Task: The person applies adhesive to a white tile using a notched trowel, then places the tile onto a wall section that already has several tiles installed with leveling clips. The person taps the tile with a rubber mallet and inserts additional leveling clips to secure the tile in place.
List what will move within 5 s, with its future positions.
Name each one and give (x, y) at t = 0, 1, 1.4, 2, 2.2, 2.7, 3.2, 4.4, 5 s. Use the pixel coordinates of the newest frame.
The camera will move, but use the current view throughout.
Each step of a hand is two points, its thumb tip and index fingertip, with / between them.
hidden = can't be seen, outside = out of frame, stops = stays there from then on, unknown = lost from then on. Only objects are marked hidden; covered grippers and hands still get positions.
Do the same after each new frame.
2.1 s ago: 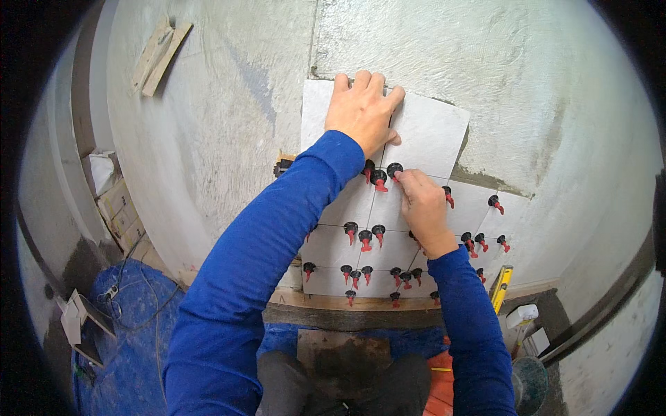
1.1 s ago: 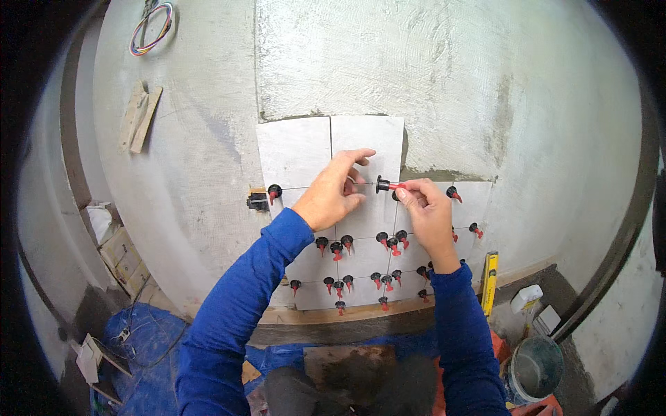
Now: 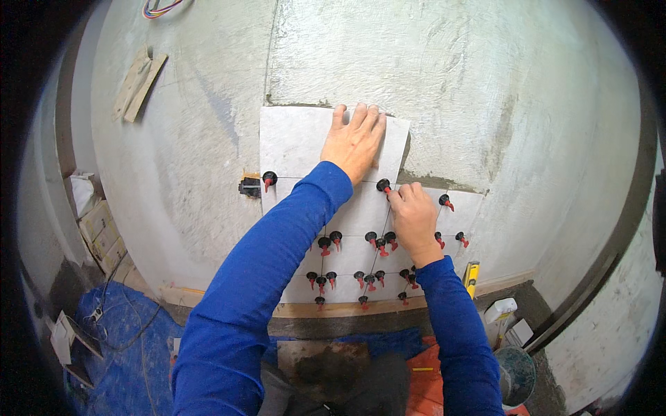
black and red leveling clip: hidden hidden hidden hidden hidden hidden (279, 356) (351, 117) (354, 117)
left hand: (372, 155)/(380, 116) (214, 376)/(211, 380) (244, 410)/(246, 412) (239, 406)/(229, 402) (242, 405)/(230, 401) (237, 412)/(222, 407) (281, 363)/(273, 350) (259, 350)/(258, 346) (247, 369)/(247, 368)
right hand: (392, 203)/(392, 196) (452, 361)/(460, 355) (480, 393)/(486, 380) (467, 399)/(472, 390) (464, 401)/(468, 392) (449, 384)/(454, 379) (296, 369)/(296, 356) (363, 118)/(366, 128) (360, 117)/(374, 124)

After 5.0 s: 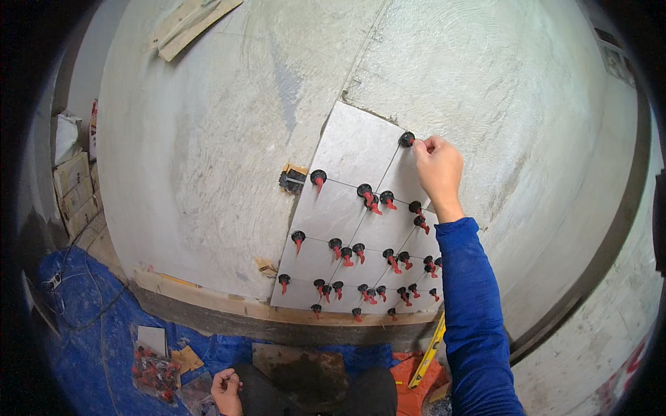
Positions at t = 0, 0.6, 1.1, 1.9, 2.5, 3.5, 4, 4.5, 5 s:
left hand: (232, 374)/(231, 373) (239, 344)/(234, 340) (377, 147)/(383, 132) (371, 139)/(372, 123) (380, 154)/(381, 137) (378, 142)/(381, 124) (373, 136)/(388, 125) (374, 147)/(397, 119) (376, 152)/(394, 128)
right hand: (416, 142)/(423, 151) (396, 143)/(391, 152) (390, 141)/(385, 146) (388, 143)/(385, 150) (392, 140)/(387, 148) (390, 138)/(389, 147) (390, 139)/(386, 147) (399, 140)/(390, 152) (419, 163)/(441, 161)

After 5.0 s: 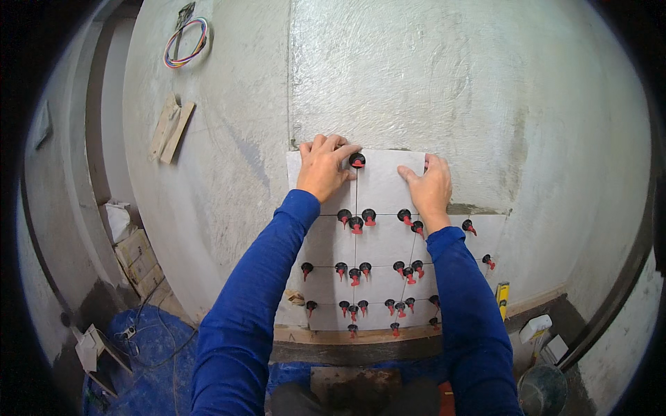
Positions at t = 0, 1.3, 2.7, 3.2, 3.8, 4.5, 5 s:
left hand: (351, 177)/(357, 148) (366, 178)/(360, 149) (365, 165)/(363, 156) (367, 161)/(362, 152) (358, 165)/(350, 157) (360, 168)/(353, 165) (364, 169)/(357, 165)
right hand: (401, 170)/(426, 159) (371, 172)/(374, 148) (363, 173)/(363, 168) (363, 172)/(364, 170) (365, 171)/(367, 169) stops

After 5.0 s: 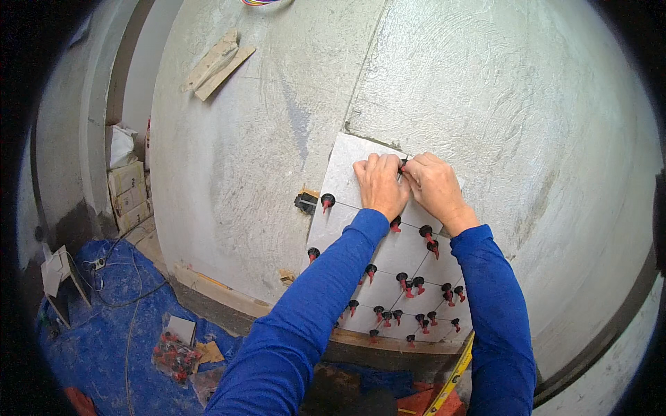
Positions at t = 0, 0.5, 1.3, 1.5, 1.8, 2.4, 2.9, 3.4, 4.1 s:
left hand: (402, 175)/(398, 169) (400, 179)/(392, 161) (397, 185)/(406, 153) (394, 183)/(405, 154) (393, 184)/(407, 154) (399, 182)/(407, 156) (403, 173)/(409, 155) (402, 176)/(408, 154) (403, 177)/(398, 169)
right hand: (411, 174)/(409, 172) (419, 168)/(417, 156) (451, 190)/(467, 180) (442, 196)/(460, 186) (442, 196)/(459, 187) (406, 187)/(416, 170) (407, 178)/(409, 173) stops

